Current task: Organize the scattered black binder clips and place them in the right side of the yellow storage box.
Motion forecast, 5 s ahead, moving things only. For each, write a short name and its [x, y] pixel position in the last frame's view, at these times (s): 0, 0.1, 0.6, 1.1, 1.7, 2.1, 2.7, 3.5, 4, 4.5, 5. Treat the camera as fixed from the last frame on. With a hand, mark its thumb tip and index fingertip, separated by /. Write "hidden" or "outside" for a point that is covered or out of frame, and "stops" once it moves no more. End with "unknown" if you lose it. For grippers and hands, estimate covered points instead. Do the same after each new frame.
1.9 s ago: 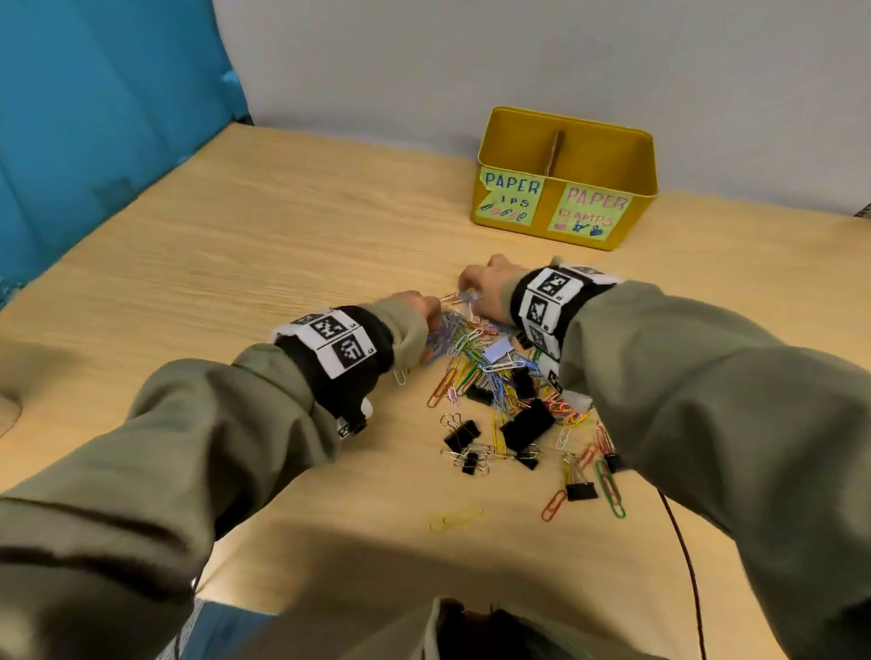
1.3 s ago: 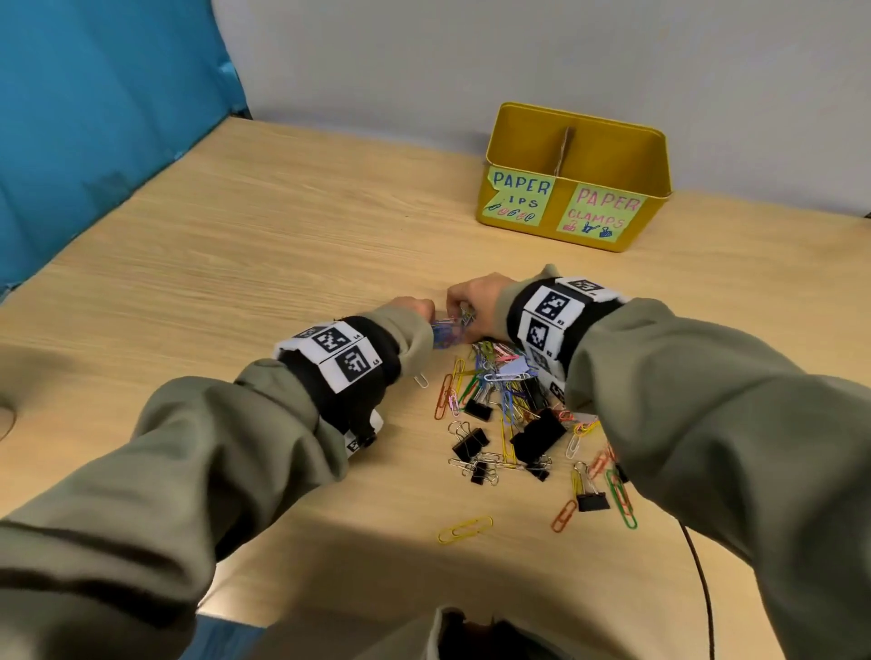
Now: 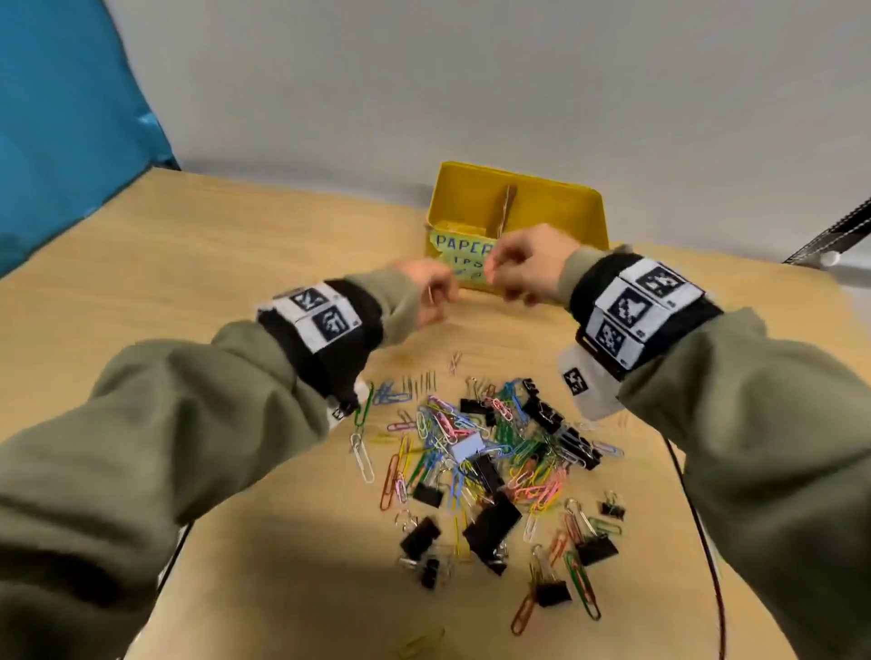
small black binder clip: hidden hidden [460, 407] [462, 345] stops
left hand: [441, 295]/[458, 308] [452, 378]/[471, 350] [455, 508]/[455, 408] [490, 416]/[466, 345] [507, 428]/[486, 346] [459, 430]/[438, 350] [429, 450]/[409, 363] [453, 459]/[469, 394] [478, 456]/[476, 382] [459, 481]/[446, 384] [466, 439]/[459, 359]
right hand: [488, 280]/[484, 279] [498, 373]/[498, 368] [506, 425]/[456, 409] [517, 422]/[467, 373] [506, 392]/[497, 359] [497, 382]/[457, 340] [507, 409]/[485, 401] [527, 397]/[505, 375] [509, 412]/[475, 398] [506, 392]/[460, 367] [513, 424]/[484, 405]

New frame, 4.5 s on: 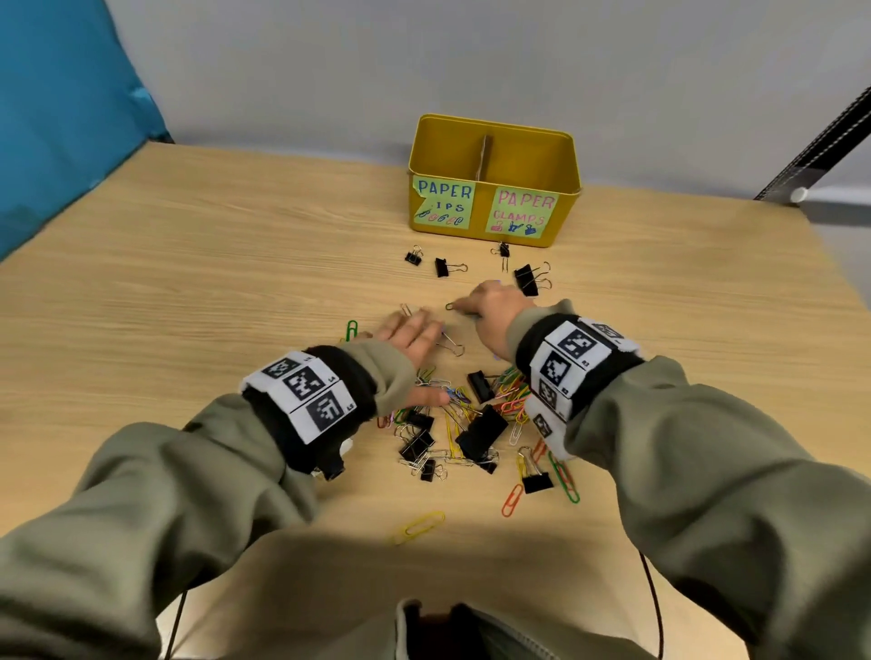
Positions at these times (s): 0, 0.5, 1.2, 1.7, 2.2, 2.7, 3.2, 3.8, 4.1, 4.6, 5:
medium black binder clip: [480, 386] [480, 386] [480, 386] [480, 386] [446, 336] [416, 292] stops
medium black binder clip: hidden hidden hidden hidden hidden hidden hidden [554, 377] [554, 377] [530, 363] [522, 376]
left hand: [451, 397]/[436, 318] [456, 363]/[448, 296] [438, 352]/[424, 292] [457, 414]/[472, 352] [463, 405]/[463, 353] [460, 359]/[437, 293] [522, 377]/[490, 315] [460, 412]/[458, 361] [511, 419]/[510, 368] [478, 449]/[485, 399] [502, 434]/[500, 359]
right hand: [491, 321]/[449, 306] [499, 350]/[473, 340] [507, 333]/[473, 307] [523, 340]/[491, 331] [566, 365]/[525, 366] [524, 324]/[524, 331] [547, 340]/[540, 338] [540, 339]/[511, 333] [566, 377]/[565, 375] [542, 356]/[534, 354] [525, 360]/[520, 360]

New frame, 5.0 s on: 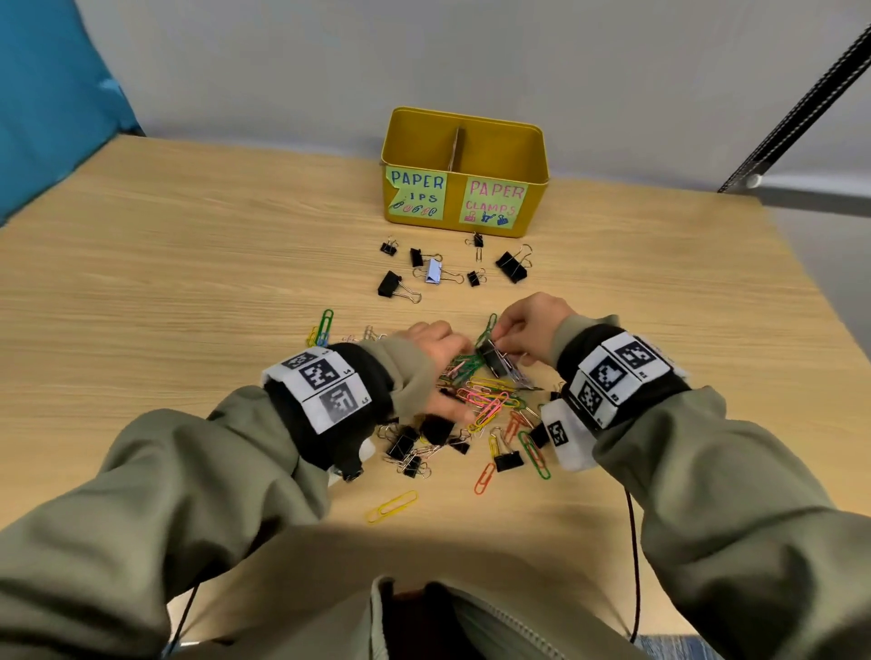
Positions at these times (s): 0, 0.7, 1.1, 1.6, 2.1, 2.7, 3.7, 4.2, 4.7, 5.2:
large black binder clip: [438, 425] [438, 425] [438, 425] [438, 371] [454, 309] hidden [471, 297] stops
medium black binder clip: [493, 358] [446, 360] [364, 316] stops
medium black binder clip: [401, 442] [401, 442] [401, 442] [398, 443] [390, 322] [404, 294] stops
left hand: [474, 415]/[473, 344] [445, 344]/[445, 317] [388, 339]/[393, 318] [398, 435]/[400, 413] [387, 316]/[389, 296] [376, 419]/[367, 402] [333, 315]/[348, 283] [379, 374]/[385, 331] [413, 447]/[429, 416] [427, 470]/[433, 452]
right hand: [497, 345]/[492, 345] [453, 339]/[450, 321] [458, 383]/[444, 367] [445, 366]/[435, 356] [448, 303]/[436, 286] [411, 302]/[384, 294] [483, 337]/[456, 331] [523, 344]/[513, 318] [530, 443]/[539, 420] [476, 482]/[471, 470]

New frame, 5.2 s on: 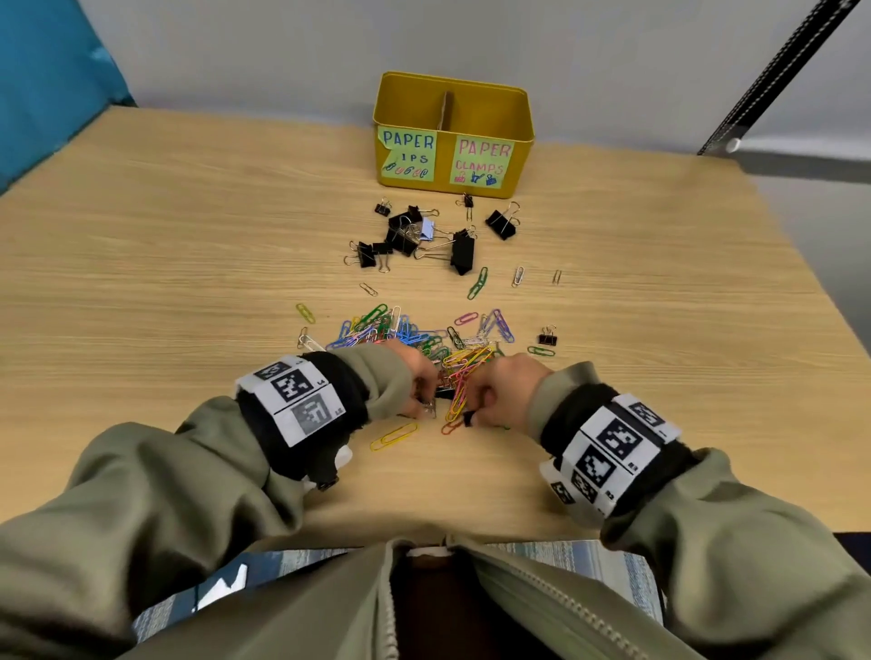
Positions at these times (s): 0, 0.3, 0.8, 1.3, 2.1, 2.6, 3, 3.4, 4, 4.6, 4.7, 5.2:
medium black binder clip: [504, 409] [504, 409] [504, 409] [504, 409] [504, 409] [504, 409] [503, 417] [511, 439] stops
medium black binder clip: hidden hidden hidden hidden hidden hidden hidden [512, 382] [480, 366] [532, 391] [558, 392] [558, 392]
small black binder clip: [417, 408] [419, 412] [423, 419] hidden hidden [419, 439] [419, 440] [459, 461] stops
left hand: [426, 403]/[431, 391] [444, 394]/[441, 389] [412, 415]/[424, 391] [415, 402]/[417, 380] [467, 425]/[451, 398] [433, 367]/[423, 357] [422, 426]/[428, 410] [462, 432]/[464, 425] [409, 396]/[410, 374] [436, 377]/[444, 359] [467, 393]/[485, 370] [457, 387]/[470, 335]
right hand: [471, 413]/[467, 405] [490, 393]/[478, 395] [442, 361]/[441, 363] [455, 380]/[465, 384] [450, 348]/[478, 374] [472, 392]/[481, 385] [493, 419]/[489, 404] [535, 407]/[525, 398] [490, 353]/[490, 348] [530, 384]/[531, 369] [521, 381]/[517, 368] [536, 333]/[530, 323]

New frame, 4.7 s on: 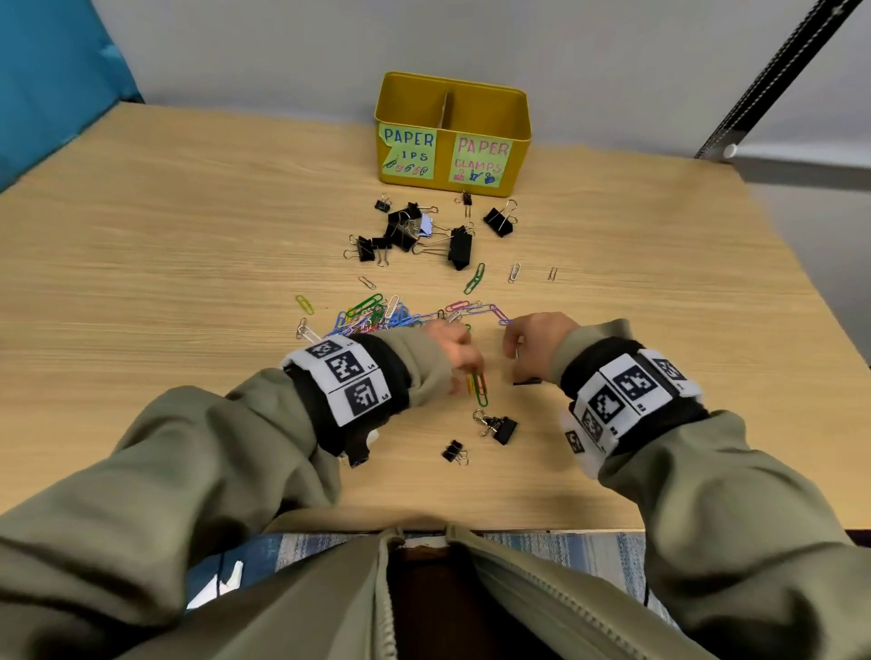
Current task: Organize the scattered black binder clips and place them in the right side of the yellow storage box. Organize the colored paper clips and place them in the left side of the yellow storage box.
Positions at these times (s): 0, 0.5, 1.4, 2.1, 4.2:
bunch of colored paper clips: hidden hidden [409, 329] [408, 327] [415, 117]
left hand: [461, 385]/[480, 363] [452, 379]/[466, 329] [384, 334]/[345, 288] [391, 363]/[369, 301] [399, 72]/[407, 70]
right hand: [514, 374]/[511, 362] [531, 328]/[525, 318] [546, 279]/[557, 276] [427, 358]/[432, 292] [421, 90]/[416, 91]

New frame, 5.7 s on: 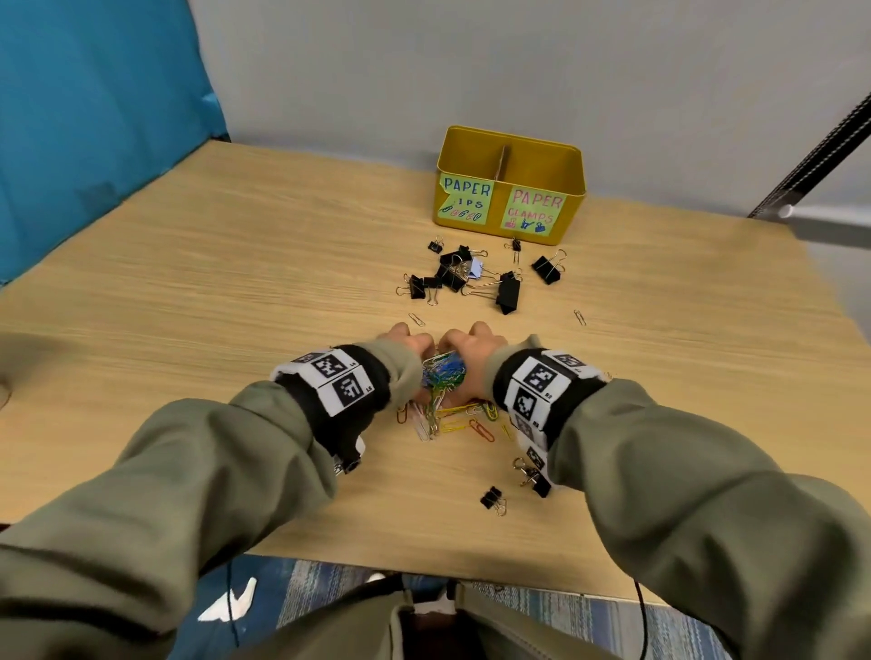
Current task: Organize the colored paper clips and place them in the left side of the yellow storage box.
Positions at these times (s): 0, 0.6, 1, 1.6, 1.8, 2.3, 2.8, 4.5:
bunch of colored paper clips: [442, 372] [454, 339] [476, 180] [479, 160] hidden hidden hidden hidden
bunch of colored paper clips: hidden hidden [449, 391] [449, 391] [449, 391] [450, 382] [456, 405] [472, 167]
left hand: [421, 394]/[427, 353] [424, 344]/[430, 334] [448, 196]/[453, 182] [468, 146]/[472, 139] [471, 149]/[478, 140] [452, 396]/[443, 359] [429, 438]/[433, 375] unknown
right hand: [445, 406]/[445, 350] [474, 346]/[467, 332] [493, 180]/[494, 160] [487, 148]/[480, 137] [496, 149]/[476, 137] [468, 380]/[437, 379] [473, 444]/[475, 380] [481, 149]/[473, 153]

